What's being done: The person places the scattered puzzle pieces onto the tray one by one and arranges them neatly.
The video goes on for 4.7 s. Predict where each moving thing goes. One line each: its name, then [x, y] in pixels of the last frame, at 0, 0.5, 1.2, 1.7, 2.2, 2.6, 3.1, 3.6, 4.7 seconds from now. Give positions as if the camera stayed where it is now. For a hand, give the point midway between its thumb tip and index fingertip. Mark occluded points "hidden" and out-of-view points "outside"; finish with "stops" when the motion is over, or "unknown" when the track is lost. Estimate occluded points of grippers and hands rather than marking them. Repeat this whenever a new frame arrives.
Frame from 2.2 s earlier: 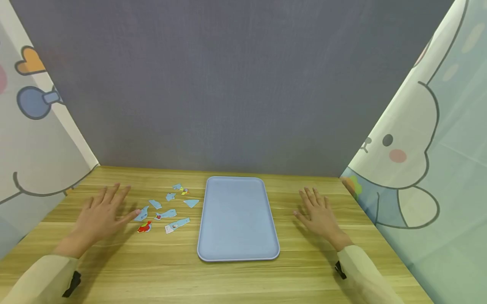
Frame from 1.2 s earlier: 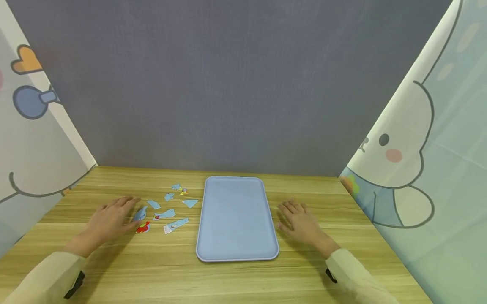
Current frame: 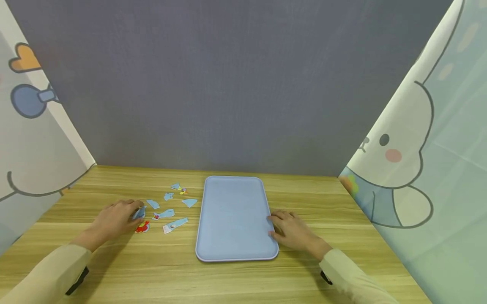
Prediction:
light blue patterned puzzle piece: [140, 214] [140, 213] [140, 212] [142, 208] [151, 207] [164, 206] [180, 204] [196, 199] hidden
left hand: [137, 218] [136, 218] [137, 216] [139, 213] [148, 212] [161, 212] [179, 209] [195, 203] unknown

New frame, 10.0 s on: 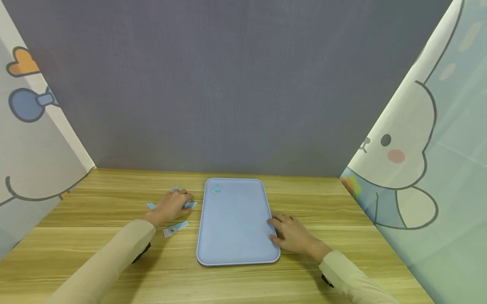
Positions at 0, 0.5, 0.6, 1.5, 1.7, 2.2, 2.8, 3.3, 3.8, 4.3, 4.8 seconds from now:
light blue triangular puzzle piece: [191, 204] [190, 204] [190, 204] [198, 194] [204, 195] [215, 197] [226, 192] [232, 187] [239, 185] stops
left hand: [188, 210] [188, 210] [188, 210] [198, 200] [203, 200] [215, 202] [225, 197] [233, 191] [240, 188] stops

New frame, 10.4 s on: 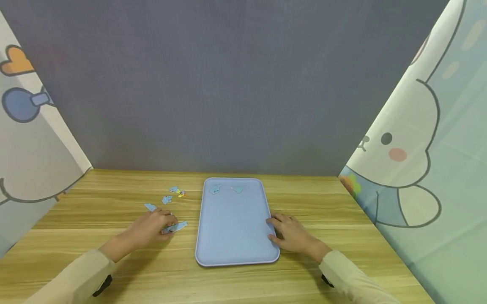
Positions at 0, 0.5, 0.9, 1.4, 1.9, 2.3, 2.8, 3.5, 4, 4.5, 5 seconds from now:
long blue and white puzzle piece: [175, 228] [175, 228] [176, 227] [180, 223] [191, 212] [204, 211] [217, 206] [218, 201] stops
left hand: [169, 235] [170, 234] [168, 235] [173, 229] [185, 218] [200, 216] [212, 210] [213, 205] [212, 205] [212, 204] [211, 201]

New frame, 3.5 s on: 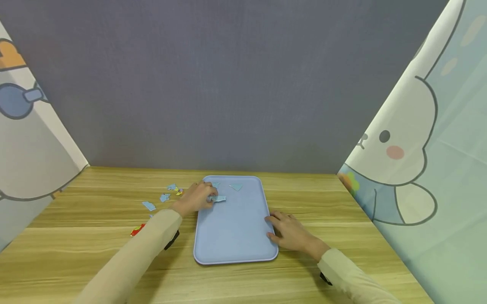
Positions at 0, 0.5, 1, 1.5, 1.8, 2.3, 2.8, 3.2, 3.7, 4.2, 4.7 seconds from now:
left hand: [211, 204] [211, 203] [210, 202] [210, 199] [203, 196] [189, 194] [177, 196] [174, 196] stops

